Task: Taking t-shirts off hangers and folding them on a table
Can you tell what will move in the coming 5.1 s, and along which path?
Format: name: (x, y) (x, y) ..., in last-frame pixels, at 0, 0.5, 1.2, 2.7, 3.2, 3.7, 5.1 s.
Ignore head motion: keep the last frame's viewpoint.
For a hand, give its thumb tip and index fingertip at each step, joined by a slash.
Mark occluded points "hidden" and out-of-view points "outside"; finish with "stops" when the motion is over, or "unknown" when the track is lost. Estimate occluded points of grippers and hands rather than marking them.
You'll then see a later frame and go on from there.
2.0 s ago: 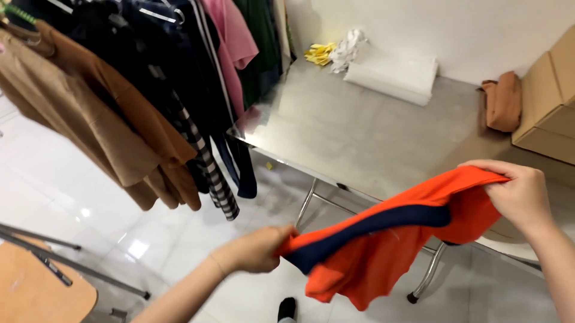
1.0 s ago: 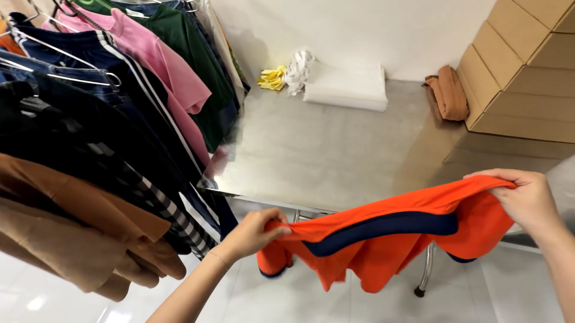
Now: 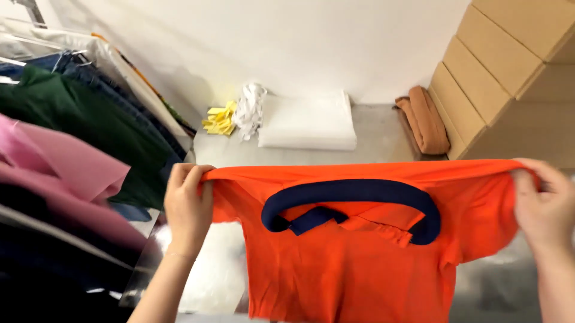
orange polo shirt with navy collar: (350, 260) (339, 214) (336, 227) (339, 243) (333, 250) (328, 250) (333, 243)
left hand: (204, 182)/(211, 171) (266, 158)/(264, 165) (232, 194)/(221, 208) (264, 279)/(249, 278) (241, 296)/(240, 305) (243, 270)/(237, 280) (242, 223)/(229, 229)
right hand: (519, 169)/(512, 161) (402, 162)/(404, 162) (456, 204)/(459, 204) (441, 283)/(457, 286) (463, 315)/(466, 320) (427, 276)/(427, 273) (362, 221)/(359, 216)

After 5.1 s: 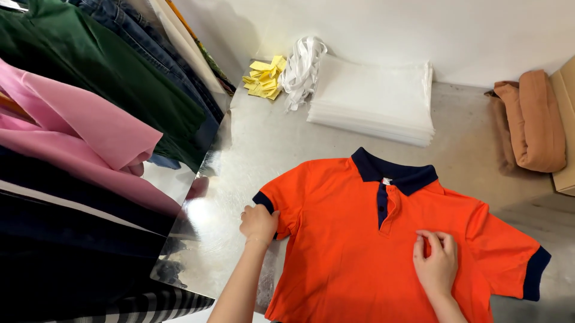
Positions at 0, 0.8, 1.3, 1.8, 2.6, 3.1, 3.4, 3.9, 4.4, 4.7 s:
orange polo shirt with navy collar: (382, 260) (389, 272) (399, 268) (392, 270) (376, 268) (373, 249) (378, 251) (378, 282) (373, 302) (373, 305)
left hand: (278, 212)/(262, 214) (352, 229)/(349, 215) (342, 201)/(337, 174) (355, 208)/(349, 183) (326, 196)/(322, 176) (322, 170)/(315, 170) (321, 169)/(325, 165) (317, 210)/(312, 204) (292, 236)/(300, 241) (316, 260)/(303, 259)
right hand: (421, 240)/(419, 233) (420, 243)/(426, 229) (343, 253)/(352, 231) (505, 268)/(528, 289) (458, 247)/(468, 230) (457, 212)/(458, 204) (464, 216)/(463, 203) (466, 256)/(461, 242) (483, 307)/(466, 300) (451, 294)/(458, 290)

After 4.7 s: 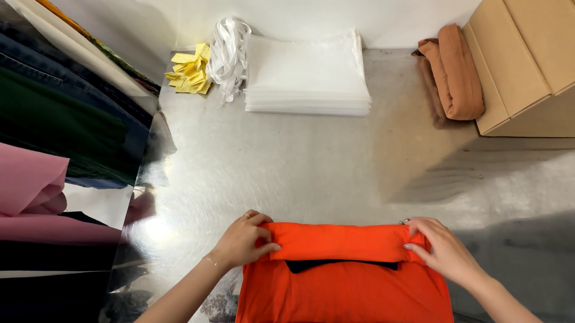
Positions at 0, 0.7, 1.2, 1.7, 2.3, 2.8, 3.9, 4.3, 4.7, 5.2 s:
orange polo shirt with navy collar: (343, 274) (344, 282) (341, 267) (343, 283) (329, 247) outside outside (347, 272) (343, 284) (350, 275)
left hand: (279, 248)/(267, 250) (281, 289)/(273, 274) (261, 231)/(266, 219) (271, 274)/(267, 238) (263, 265)/(257, 234) (93, 287)/(48, 251) (251, 231)/(254, 224) (265, 243)/(261, 218) (281, 285)/(267, 283) (286, 311)/(270, 295)
right hand: (407, 246)/(413, 241) (404, 284)/(419, 277) (407, 226)/(397, 212) (403, 257)/(394, 225) (377, 229)/(379, 211) (158, 263)/(157, 246) (365, 207)/(356, 188) (395, 224)/(375, 202) (400, 245)/(401, 228) (412, 238)/(399, 230)

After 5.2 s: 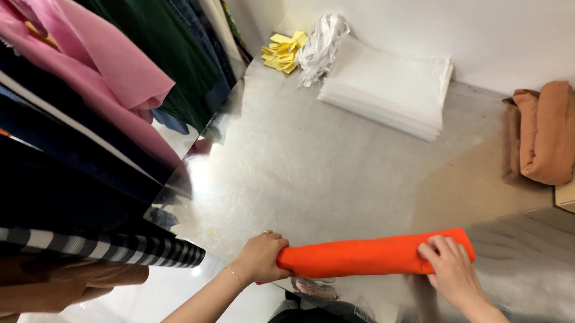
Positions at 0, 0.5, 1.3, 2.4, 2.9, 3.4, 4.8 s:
orange polo shirt with navy collar: (368, 257) (357, 252) (422, 220) (548, 103) (529, 122) stops
left hand: (292, 276)/(282, 258) (323, 257)/(318, 241) (394, 290)/(423, 226) (538, 158)/(557, 105) (423, 155)/(421, 136) outside/(41, 314) outside
right hand: (436, 270)/(425, 257) (364, 248)/(352, 236) (429, 248)/(431, 242) outside/(568, 138) (559, 94)/(511, 107) (122, 189)/(120, 213) outside

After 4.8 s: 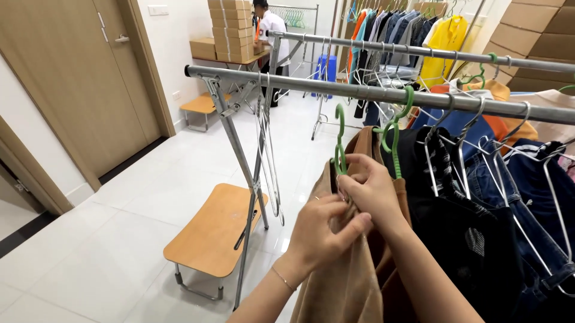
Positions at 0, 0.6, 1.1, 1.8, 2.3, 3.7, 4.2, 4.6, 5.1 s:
tan patterned t-shirt: (340, 269) (298, 247) (257, 277) (243, 302) outside hidden outside hidden hidden
green plastic hanger: (341, 161) (341, 221) (350, 190) (281, 152) (281, 152) hidden hidden hidden hidden
left hand: (367, 217)/(340, 232) (331, 283)/(324, 288) (275, 246)/(253, 260) (260, 284)/(267, 283) outside outside outside outside outside
right hand: (343, 180)/(339, 162) (320, 198)/(316, 201) (305, 135)/(303, 128) (324, 225)/(317, 236) outside unknown

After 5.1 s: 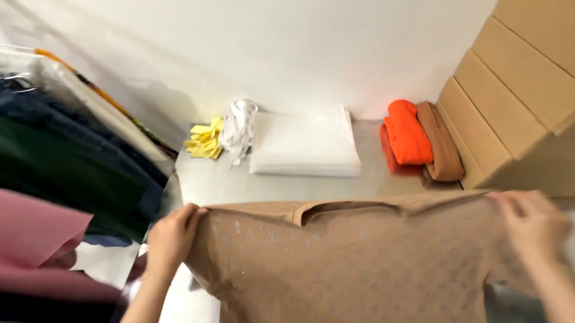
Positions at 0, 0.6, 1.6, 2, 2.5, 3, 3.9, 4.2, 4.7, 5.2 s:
tan patterned t-shirt: (350, 269) (338, 243) (338, 250) (339, 247) (348, 248) (352, 256) (348, 269) (344, 266) stops
left hand: (204, 213)/(196, 219) (220, 234)/(212, 235) (191, 237)/(187, 241) (216, 225)/(208, 209) (274, 221)/(271, 208) (269, 222)/(263, 203) (394, 224)/(395, 233) (389, 222)/(377, 234) (348, 224)/(344, 219) (256, 211)/(250, 206)
right hand: (497, 192)/(498, 193) (451, 218)/(464, 229) (345, 230)/(345, 223) (345, 231)/(344, 225) (293, 231)/(287, 214) (410, 236)/(420, 222) (487, 237)/(498, 239) (392, 278)/(391, 246) (396, 225)/(391, 207) (415, 210)/(418, 201)

